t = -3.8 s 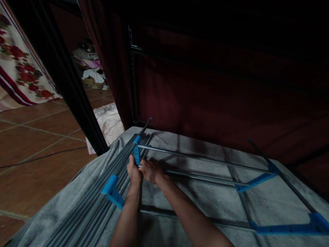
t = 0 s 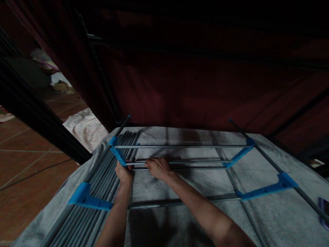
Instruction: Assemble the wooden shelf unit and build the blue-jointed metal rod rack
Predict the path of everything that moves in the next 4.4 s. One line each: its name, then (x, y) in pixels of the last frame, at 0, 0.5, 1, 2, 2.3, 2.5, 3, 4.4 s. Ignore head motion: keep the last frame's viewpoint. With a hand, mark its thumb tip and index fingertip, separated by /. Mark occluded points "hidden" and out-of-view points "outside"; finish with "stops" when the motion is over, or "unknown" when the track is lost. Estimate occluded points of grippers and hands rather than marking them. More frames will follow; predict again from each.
metal rod rack with blue joints: (180, 175) (184, 176) (184, 174) (184, 178) (184, 180) (185, 180) (183, 179) (176, 179)
right hand: (145, 166)/(145, 166) (215, 178)/(212, 171) (229, 172)/(226, 162) unknown

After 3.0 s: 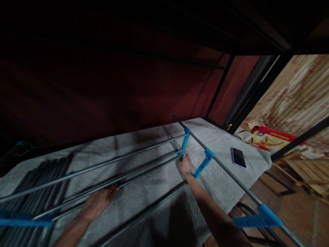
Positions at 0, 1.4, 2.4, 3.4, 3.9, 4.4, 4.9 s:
metal rod rack with blue joints: (144, 185) (135, 189) (145, 185) (143, 184) (141, 187) (142, 185) (142, 184)
left hand: (118, 188)/(119, 186) (110, 191)/(109, 192) (110, 190)/(110, 191) (113, 187)/(113, 188) (103, 199)/(106, 193) (104, 199)/(108, 195) (101, 199)/(106, 196)

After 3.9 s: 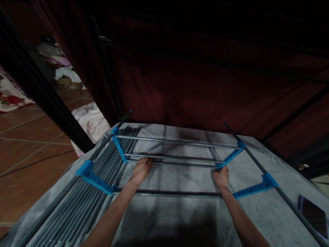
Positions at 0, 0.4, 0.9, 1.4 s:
left hand: (153, 165)/(154, 162) (152, 165)/(154, 165) (152, 164)/(154, 165) (138, 175)/(140, 170)

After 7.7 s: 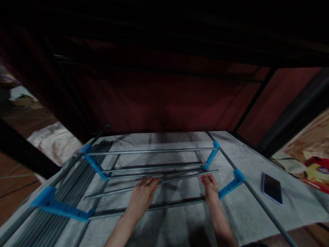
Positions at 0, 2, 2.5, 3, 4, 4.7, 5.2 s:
metal rod rack with blue joints: (157, 182) (174, 176) (173, 177) (172, 179) (173, 177) (170, 178) (156, 182)
gray metal rod: (157, 183) (161, 166) (161, 166) (161, 166) (162, 162) (159, 160) (154, 164)
left hand: (156, 186)/(160, 182) (162, 168)/(163, 164) (161, 167)/(163, 163) (162, 167)/(163, 163) (162, 164)/(163, 160) (162, 161)/(165, 159) (164, 165)/(165, 163)
right hand: (204, 177)/(205, 177) (206, 162)/(211, 153) (206, 163)/(211, 153) (206, 163)/(211, 153) (206, 163)/(211, 152) (206, 164)/(211, 153) (198, 168)/(201, 157)

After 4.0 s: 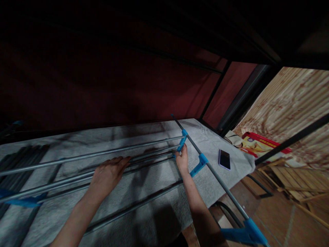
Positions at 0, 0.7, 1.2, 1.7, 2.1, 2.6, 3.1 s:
metal rod rack with blue joints: (141, 177) (137, 179) (114, 192) (114, 192) (114, 192) (113, 192) hidden
gray metal rod: (127, 162) (123, 160) (115, 167) (121, 166) (120, 167) (123, 165) (120, 163)
left hand: (126, 164)/(130, 158) (127, 161)/(131, 157) (129, 165)/(132, 162) (119, 171)/(124, 161) (51, 204)/(55, 190) outside unknown
right hand: (177, 153)/(181, 141) (177, 153)/(181, 142) (169, 160)/(172, 148) (155, 158)/(150, 154) (155, 158)/(150, 155) (154, 158)/(151, 154) (133, 166)/(126, 161)

